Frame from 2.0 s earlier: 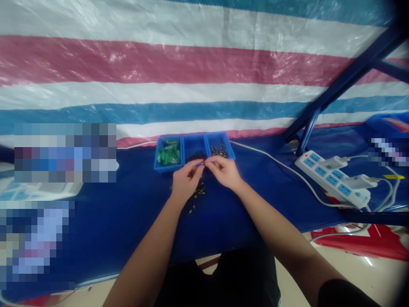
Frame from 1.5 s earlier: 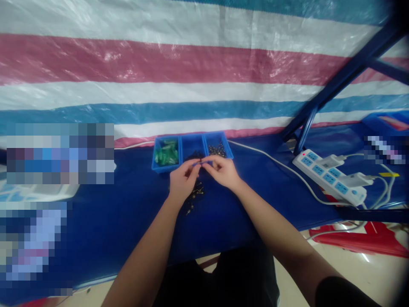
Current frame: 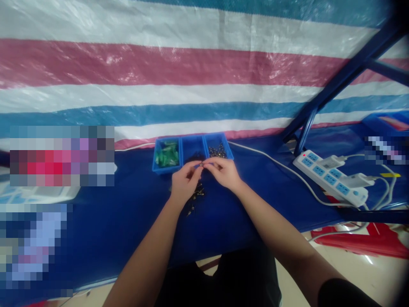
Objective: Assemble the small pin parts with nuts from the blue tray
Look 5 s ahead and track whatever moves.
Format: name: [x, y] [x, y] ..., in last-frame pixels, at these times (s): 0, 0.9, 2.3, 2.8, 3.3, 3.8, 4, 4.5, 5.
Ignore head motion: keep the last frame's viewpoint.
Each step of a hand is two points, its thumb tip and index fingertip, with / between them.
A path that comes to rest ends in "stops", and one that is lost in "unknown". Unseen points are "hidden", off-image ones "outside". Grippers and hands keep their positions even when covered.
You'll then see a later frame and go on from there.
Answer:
small black and brass pin: hidden hidden [200, 183] [204, 181] [203, 177] [204, 168] stops
left hand: [201, 169]/[200, 164] [199, 169]/[203, 166] [194, 166]/[196, 165] [268, 276]/[264, 255] [199, 168]/[202, 165] stops
right hand: [205, 165]/[203, 165] [204, 169]/[201, 164] [205, 188]/[199, 186] [207, 184]/[206, 185] [207, 182]/[205, 181] [207, 171]/[207, 169] [207, 171]/[207, 169] [205, 168]/[206, 165] [205, 168]/[206, 166]

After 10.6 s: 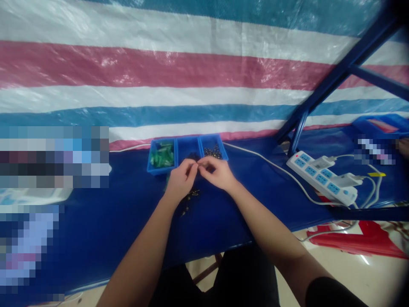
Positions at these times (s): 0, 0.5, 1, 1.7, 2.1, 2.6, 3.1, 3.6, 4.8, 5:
small black and brass pin: [198, 164] [198, 163] [197, 163] [198, 162] [197, 162] [197, 162] [197, 163] [211, 153] hidden hidden
right hand: [200, 169]/[198, 165] [201, 167]/[198, 163] [200, 167]/[197, 162] [200, 166]/[197, 161] [200, 166]/[197, 162] [199, 168]/[196, 163] [201, 167]/[198, 163] [213, 157]/[211, 154] unknown

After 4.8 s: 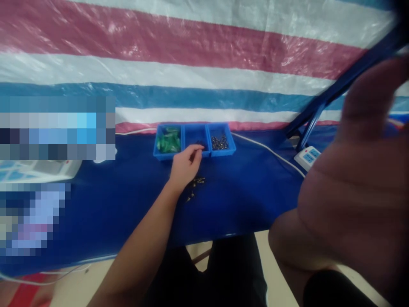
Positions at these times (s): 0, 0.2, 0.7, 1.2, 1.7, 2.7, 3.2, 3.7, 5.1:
small black and brass pin: hidden hidden [205, 178] [207, 152] [207, 151] stops

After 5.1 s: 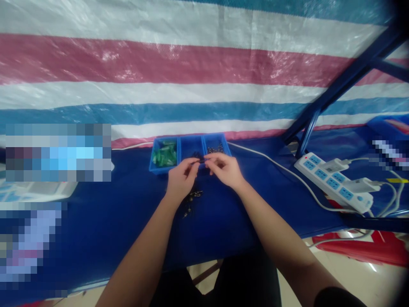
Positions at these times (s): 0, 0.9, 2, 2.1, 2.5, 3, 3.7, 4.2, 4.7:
right hand: [206, 163]/[204, 160] [206, 163]/[205, 162] [207, 162]/[207, 165] [208, 161]/[207, 164] [206, 164]/[204, 161] [206, 163]/[205, 162] [204, 166]/[203, 162] [206, 163]/[204, 163] [207, 163]/[206, 168]

